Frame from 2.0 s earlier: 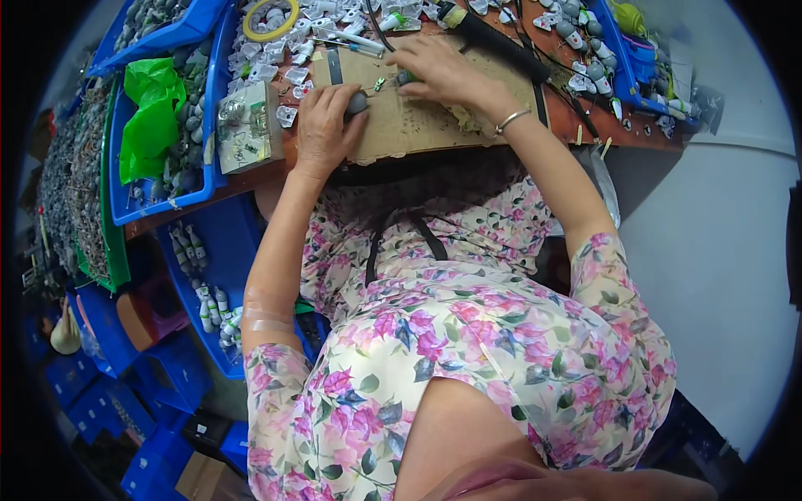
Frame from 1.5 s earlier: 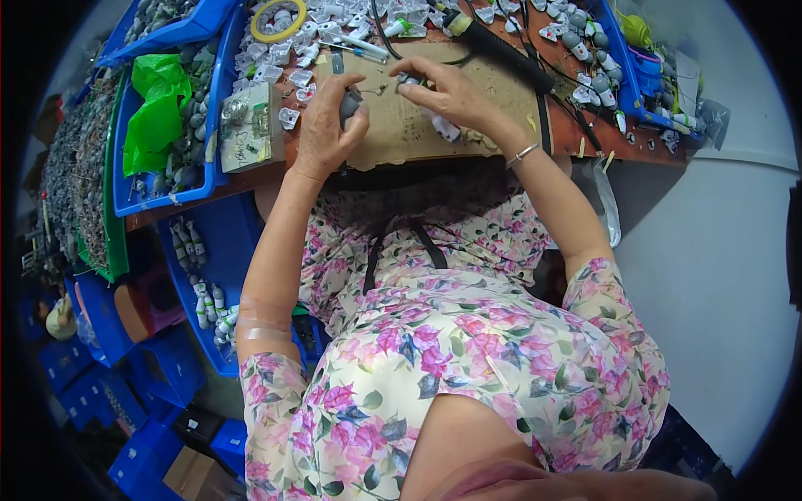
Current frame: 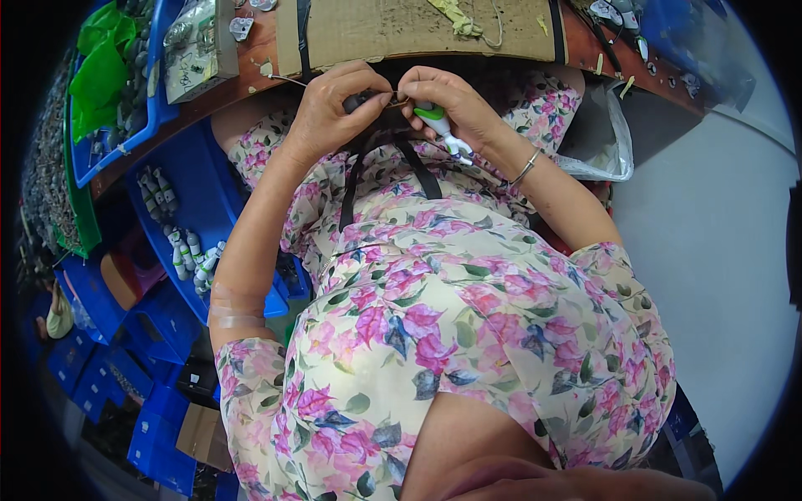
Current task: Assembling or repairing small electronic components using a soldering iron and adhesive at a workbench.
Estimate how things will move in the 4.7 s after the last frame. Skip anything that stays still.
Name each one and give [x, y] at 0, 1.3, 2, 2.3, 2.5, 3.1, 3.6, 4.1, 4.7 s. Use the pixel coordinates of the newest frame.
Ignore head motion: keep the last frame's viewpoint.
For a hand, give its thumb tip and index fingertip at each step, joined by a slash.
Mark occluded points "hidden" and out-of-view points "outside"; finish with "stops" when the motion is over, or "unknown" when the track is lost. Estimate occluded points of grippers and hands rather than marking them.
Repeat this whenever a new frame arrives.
gray ball joint with metal pin and wires: [357, 101] [334, 41] [353, 34] [356, 33] [358, 35] [348, 40] [346, 45] [355, 46] [373, 32]
white toy limb with green ring: [439, 124] [437, 69] [428, 53] [437, 34] [431, 51] [422, 39] [421, 50] [431, 42] [443, 37]
left hand: [383, 100]/[384, 92] [376, 38]/[369, 27] outside/[370, 5] outside/[369, 3] outside/[370, 8] [346, 0]/[358, 11] [343, 3]/[356, 17] [355, 8]/[367, 16] [263, 2]/outside
right hand: [404, 88]/[404, 97] [393, 18]/[386, 26] [387, 7]/[376, 11] [394, 23]/outside [390, 24]/[385, 9] [383, 39]/[374, 17] [379, 12]/[371, 19] [376, 2]/[378, 12] outside/[402, 7]

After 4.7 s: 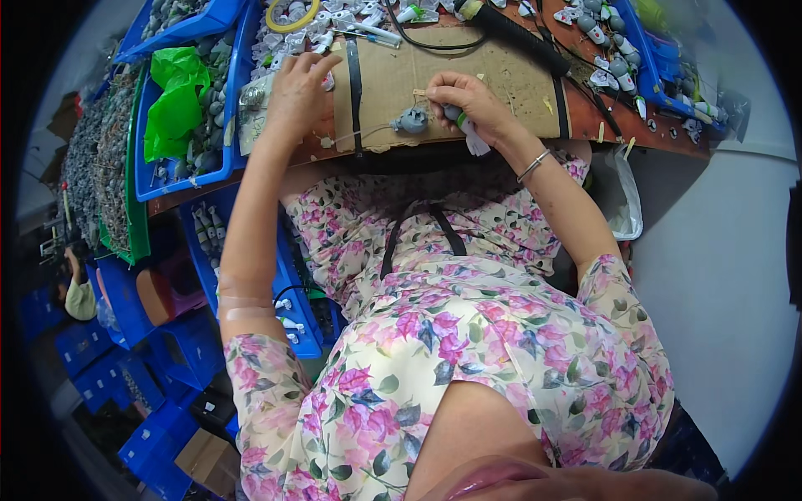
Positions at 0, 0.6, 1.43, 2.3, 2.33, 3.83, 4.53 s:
gray ball joint with metal pin and wires: [412, 120] [472, 132] [425, 195] [400, 156] [400, 156] [420, 137] [422, 130]
white toy limb with green ring: [465, 125] [517, 161] [478, 206] hidden hidden hidden hidden
left hand: [326, 83]/[341, 61] [322, 81]/[321, 66] [399, 103]/[394, 83] [408, 126]/[410, 129] [408, 127]/[410, 129] [402, 113]/[400, 117] [404, 109]/[403, 98]
right hand: [428, 90]/[433, 100] [493, 123]/[495, 134] [436, 184]/[442, 193] [418, 121]/[424, 128] [418, 121]/[425, 128] [410, 107]/[423, 112] [412, 105]/[418, 101]

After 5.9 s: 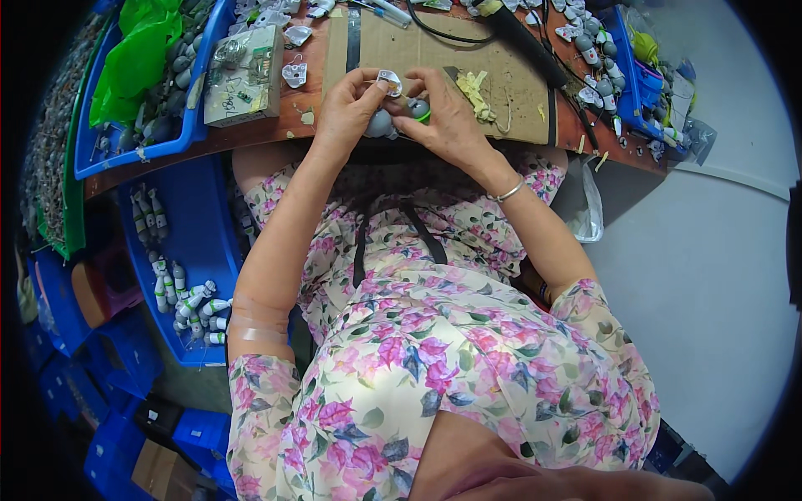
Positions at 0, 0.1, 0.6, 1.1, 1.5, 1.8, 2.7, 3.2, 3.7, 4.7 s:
gray ball joint with metal pin and wires: [380, 124] [378, 124] [377, 123] [378, 126] [380, 128] [367, 133] [355, 137] [374, 133] [355, 130] [387, 147]
white toy limb with green ring: [421, 111] [418, 115] [431, 96] [426, 78] [418, 74] [402, 75] [370, 61] [381, 55] [338, 55] [410, 79]
small white plastic shell with red center: [388, 83] [387, 83] [391, 85] [394, 89] [395, 93] [388, 102] [362, 102] [379, 97] [349, 94] hidden
black corded electric screwdriver: [524, 45] [524, 45] [524, 45] [524, 45] [524, 45] [524, 45] [524, 45] [528, 42] [557, 18] outside
left hand: [387, 79]/[393, 76] [384, 80]/[391, 76] [388, 81]/[395, 79] [393, 85]/[400, 81] [394, 89]/[401, 82] [384, 79]/[393, 84] [361, 75]/[373, 79] [373, 68]/[382, 74] [333, 67]/[348, 71] [406, 97]/[403, 71]
right hand: [399, 114]/[409, 81] [407, 124]/[416, 88] [425, 101]/[430, 78] [424, 85]/[419, 67] [420, 81]/[408, 63] [404, 82]/[404, 66] [415, 46]/[425, 28] [493, 34]/[515, 7] outside outside

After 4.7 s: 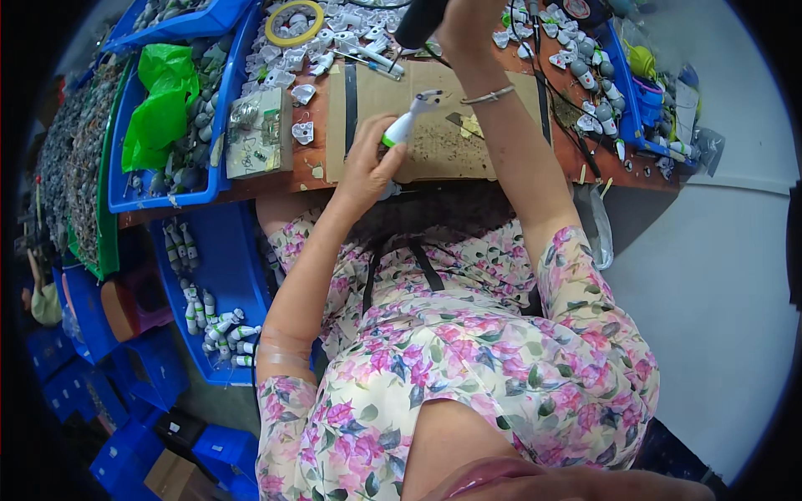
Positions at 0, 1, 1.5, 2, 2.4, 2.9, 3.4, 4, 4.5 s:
white toy limb with green ring: [401, 128] [411, 130] [411, 130] [409, 128] [407, 129] [377, 113] [364, 108] stops
black corded electric screwdriver: [424, 18] [423, 43] [426, 44] [422, 48] [417, 48] [472, 27] [464, 67] [447, 64] [428, 67]
left hand: [398, 144]/[394, 122] [409, 150]/[403, 119] [409, 149]/[403, 120] [408, 148]/[401, 119] [407, 147]/[399, 119] [379, 125]/[383, 117] [356, 119]/[375, 116] stops
right hand: outside outside/[423, 0] outside outside outside outside [491, 78]/[441, 26] [460, 66]/[435, 22] [418, 94]/[392, 46]

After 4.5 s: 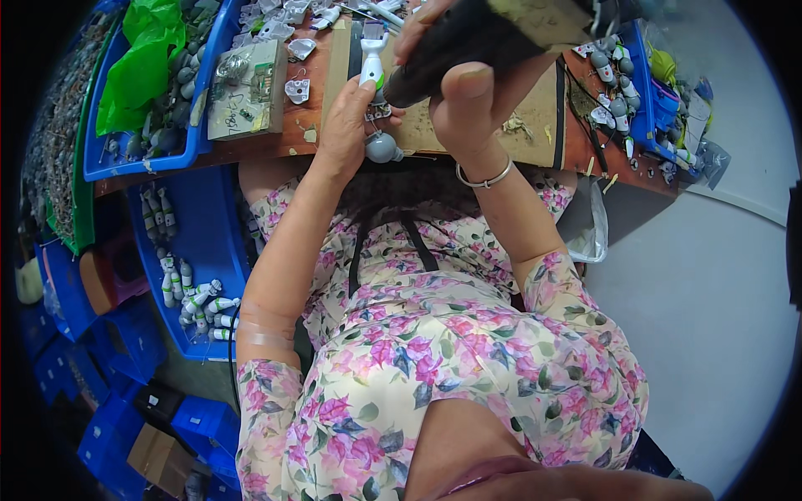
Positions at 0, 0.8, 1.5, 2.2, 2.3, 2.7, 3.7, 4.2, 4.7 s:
gray ball joint with metal pin and wires: [381, 148] [385, 143] [383, 143] [385, 141] [386, 141] [378, 142] [375, 56] [422, 75] [417, 98]
white toy limb with green ring: [372, 70] [374, 67] [374, 65] [377, 69] [377, 67] [382, 57] [398, 26] [351, 74] hidden
small white plastic shell with red center: [378, 110] [380, 108] [379, 109] hidden hidden hidden hidden [381, 79] [391, 94]
black corded electric screwdriver: [482, 40] [487, 55] [469, 43] [448, 73] [452, 71] [445, 53] [513, 47] stops
left hand: [365, 78]/[381, 76] [372, 77]/[386, 74] [371, 76]/[386, 77] [378, 76]/[391, 68] [378, 75]/[391, 67] [371, 79]/[383, 69] [387, 44]/outside [356, 74]/[366, 71] [380, 91]/[401, 69]
right hand: [474, 71]/[427, 6] [422, 102]/[426, 30] [471, 76]/[427, 16] [416, 148]/[416, 40] [419, 161]/[398, 49] [371, 125]/[398, 6] [360, 80]/[366, 48] [404, 87]/[416, 62] [428, 109]/[415, 82]

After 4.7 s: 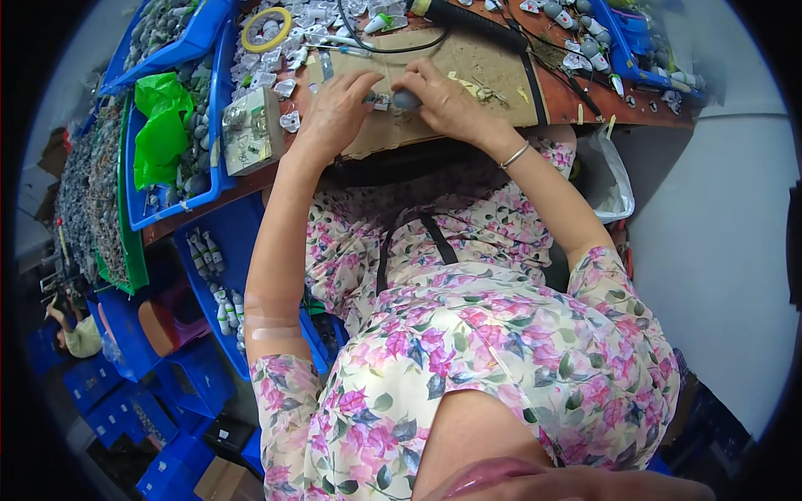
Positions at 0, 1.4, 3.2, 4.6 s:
gray ball joint with metal pin and wires: [405, 99] [404, 104] [374, 113] [330, 139]
white toy limb with green ring: hidden hidden [350, 69] [352, 89]
small white plastic shell with red center: [377, 101] [387, 106] [362, 100] [334, 119]
left hand: [367, 102]/[378, 77] [380, 118]/[383, 105] [373, 112]/[361, 89] [315, 126]/[333, 107]
right hand: [420, 106]/[397, 85] [387, 89]/[407, 102] [378, 113]/[377, 99] [399, 66]/[399, 63]

